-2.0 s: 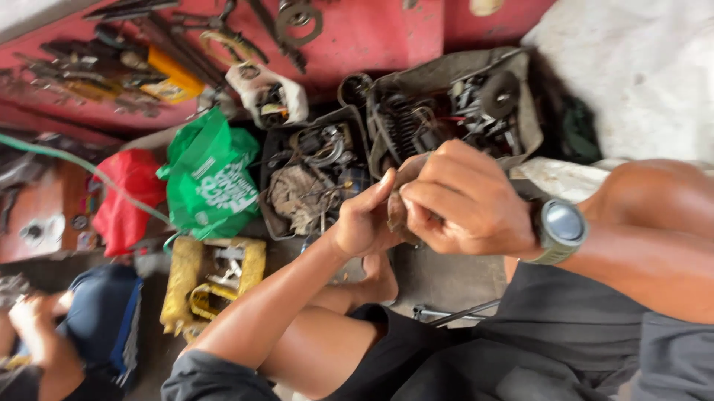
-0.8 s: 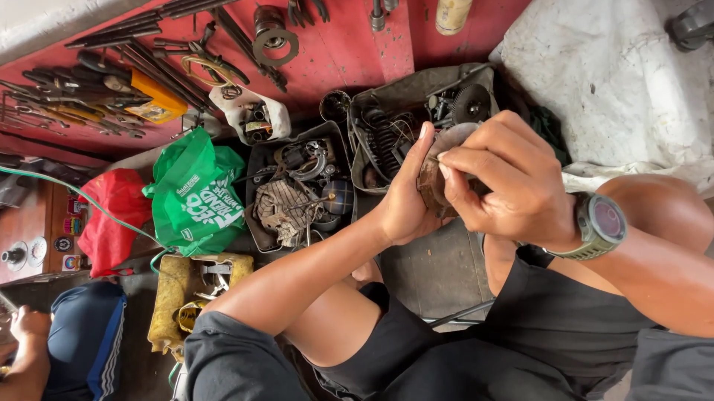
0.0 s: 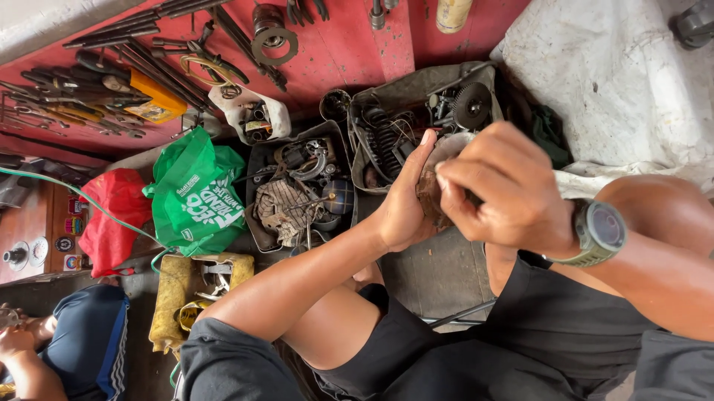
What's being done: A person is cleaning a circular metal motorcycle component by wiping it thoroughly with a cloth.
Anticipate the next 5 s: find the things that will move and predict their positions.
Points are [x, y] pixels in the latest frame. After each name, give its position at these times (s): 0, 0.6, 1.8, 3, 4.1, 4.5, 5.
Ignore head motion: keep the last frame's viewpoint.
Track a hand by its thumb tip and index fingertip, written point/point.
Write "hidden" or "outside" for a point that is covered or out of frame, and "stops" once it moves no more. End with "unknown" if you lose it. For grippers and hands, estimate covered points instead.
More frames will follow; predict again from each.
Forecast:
rusty metal ring: [448, 178] [439, 182] [358, 193] [352, 195] [342, 199] [345, 197] [331, 200]
small thin metal scraper: hidden hidden [349, 157] [352, 169] [341, 169] [339, 163] [335, 169]
left hand: [428, 134]/[483, 143] [416, 137]/[475, 142] [304, 162]/[372, 150] [301, 166]/[367, 154] [299, 179]/[347, 157] [304, 177]/[359, 168] [286, 182]/[344, 169]
right hand: [447, 172]/[442, 171] [439, 174]/[434, 175] [355, 157]/[353, 152] [363, 161]/[359, 159] [352, 163]/[346, 160] [349, 163]/[342, 153] [349, 167]/[341, 160]

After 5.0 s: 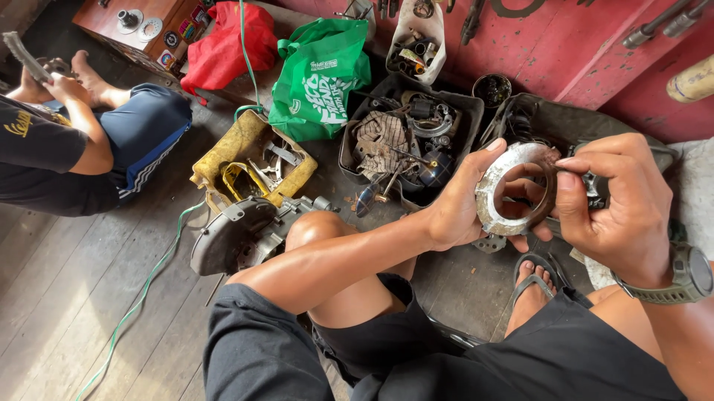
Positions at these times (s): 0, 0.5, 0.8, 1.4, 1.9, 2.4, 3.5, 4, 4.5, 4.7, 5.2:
rusty metal ring: [519, 188] [524, 191] [525, 192] [542, 201] [540, 195] [542, 194] [548, 196] [543, 189] [544, 194] [545, 199] [540, 204]
small thin metal scraper: [552, 165] [557, 167] [557, 165] [576, 179] [576, 176] [571, 183] stops
left hand: [496, 142]/[556, 171] [505, 143]/[560, 176] [506, 143]/[563, 179] [520, 144]/[579, 183] [516, 148]/[576, 182] [519, 144]/[581, 183] [534, 162]/[584, 165] [529, 141]/[575, 181] [533, 153]/[583, 171] [535, 158]/[586, 169] [530, 152]/[582, 178]
right hand: [566, 173]/[573, 163] [572, 173]/[580, 165] [573, 172]/[582, 164] [589, 182]/[601, 175] [588, 180]/[600, 173] [587, 186]/[590, 180] [587, 183]/[597, 176] [592, 186]/[598, 178] [587, 184]/[591, 177] [589, 184]/[593, 177] [586, 185]/[587, 180]

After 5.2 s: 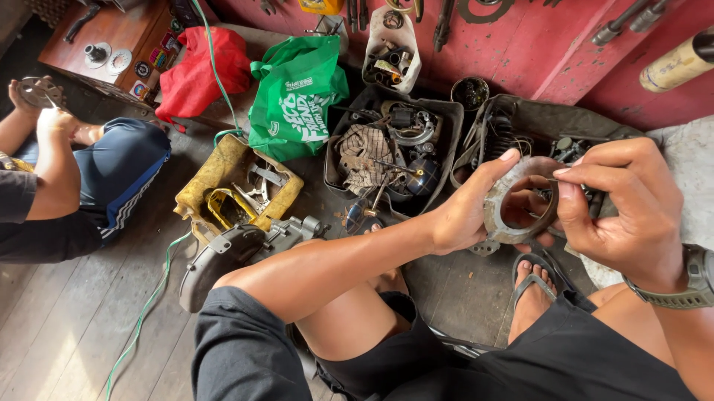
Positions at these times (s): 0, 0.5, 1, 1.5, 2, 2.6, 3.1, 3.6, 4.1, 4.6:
rusty metal ring: [524, 200] [531, 195] [527, 195] [534, 204] [541, 212] [583, 225] [570, 224] [561, 222] stops
small thin metal scraper: [553, 178] [561, 168] [553, 190] [547, 185] [547, 198] [601, 215] [592, 215] [585, 211] stops
left hand: [509, 150]/[563, 171] [520, 148]/[571, 166] [515, 147]/[568, 169] [524, 155]/[573, 173] [538, 163]/[589, 182] [575, 176]/[628, 200] [564, 178]/[616, 199] [560, 174]/[611, 200] [565, 176]/[610, 199] [566, 176]/[604, 196]
right hand: [568, 178]/[567, 174] [577, 174]/[580, 163] [568, 197]/[568, 186] [562, 191]/[560, 183] [556, 208]/[558, 202] [612, 220]/[623, 215] [596, 222]/[608, 218] [593, 217]/[605, 216] [587, 215]/[597, 218] [592, 214]/[603, 213]

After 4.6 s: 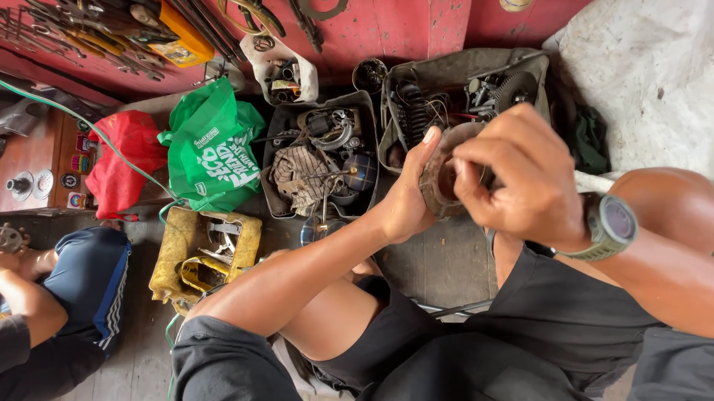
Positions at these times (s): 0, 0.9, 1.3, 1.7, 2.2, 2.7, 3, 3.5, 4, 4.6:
small thin metal scraper: [450, 159] [446, 153] [452, 143] [452, 142] [451, 148] [448, 149] [448, 146] [453, 142] [447, 158] [449, 153]
left hand: [432, 131]/[485, 128] [431, 113]/[495, 121] [439, 117]/[491, 119] [434, 121]/[485, 117] [436, 126]/[484, 134] [437, 128]/[485, 140] [441, 124]/[489, 138] [441, 127]/[484, 143] [441, 133]/[486, 138] [439, 136]/[488, 145]
right hand: [459, 159]/[462, 157] [463, 155]/[459, 152] [464, 147]/[462, 139] [463, 145]/[464, 141] [461, 148]/[462, 145] [460, 151]/[458, 148] [464, 151]/[460, 149] [466, 149]/[465, 143] [458, 162]/[458, 156] [461, 163]/[460, 160]

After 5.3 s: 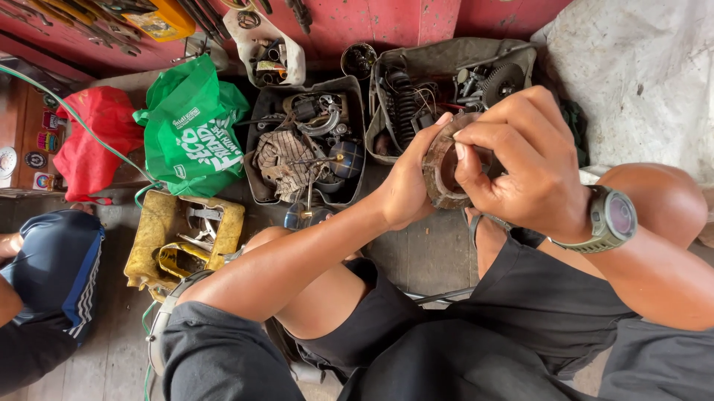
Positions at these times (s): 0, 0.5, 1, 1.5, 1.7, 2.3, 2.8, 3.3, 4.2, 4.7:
small thin metal scraper: [452, 138] [454, 136] [457, 134] [453, 136] [446, 147] [446, 140] [443, 144] [443, 145] [440, 156] [440, 152]
left hand: [442, 117]/[488, 128] [444, 119]/[484, 138] [446, 116]/[477, 144] [444, 115]/[495, 124] [443, 117]/[487, 137] [444, 120]/[483, 150] [443, 121]/[473, 162] [442, 120]/[476, 160] [441, 123]/[458, 169] [442, 123]/[479, 156]
right hand: [464, 144]/[461, 136] [468, 139]/[462, 134] [470, 135]/[469, 134] [465, 137]/[464, 137] [458, 148]/[457, 149] [459, 145]/[456, 140] [458, 149]/[452, 145] [456, 151]/[453, 145] [451, 157]/[449, 155] [451, 154]/[450, 154]

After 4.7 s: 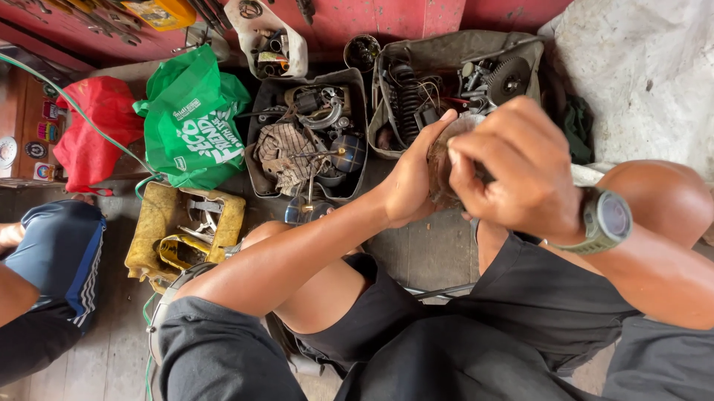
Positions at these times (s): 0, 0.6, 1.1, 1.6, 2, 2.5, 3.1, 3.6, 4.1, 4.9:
rusty metal ring: [455, 162] [456, 160] [455, 168] [452, 173] [427, 174] [419, 179] [414, 168] [404, 168] [403, 167] [403, 178]
small thin metal scraper: [446, 145] [442, 154] [442, 153] [439, 140] [419, 143] [405, 144] [389, 139] [389, 140] [381, 157] [380, 156]
left hand: [448, 115]/[486, 149] [451, 114]/[470, 163] [450, 118]/[467, 169] [443, 125]/[482, 153] [417, 142]/[455, 169] [402, 142]/[451, 167] [386, 150]/[425, 152] [381, 144]/[420, 127] [381, 142]/[422, 140] [388, 152]/[422, 162]
right hand: [458, 147]/[457, 148] [451, 158]/[450, 154] [455, 158]/[451, 154] [451, 145]/[451, 142] [430, 148]/[430, 143] [417, 148]/[415, 144] [404, 144]/[400, 138] [399, 147]/[398, 138] [396, 163]/[389, 158] [392, 163]/[389, 157]

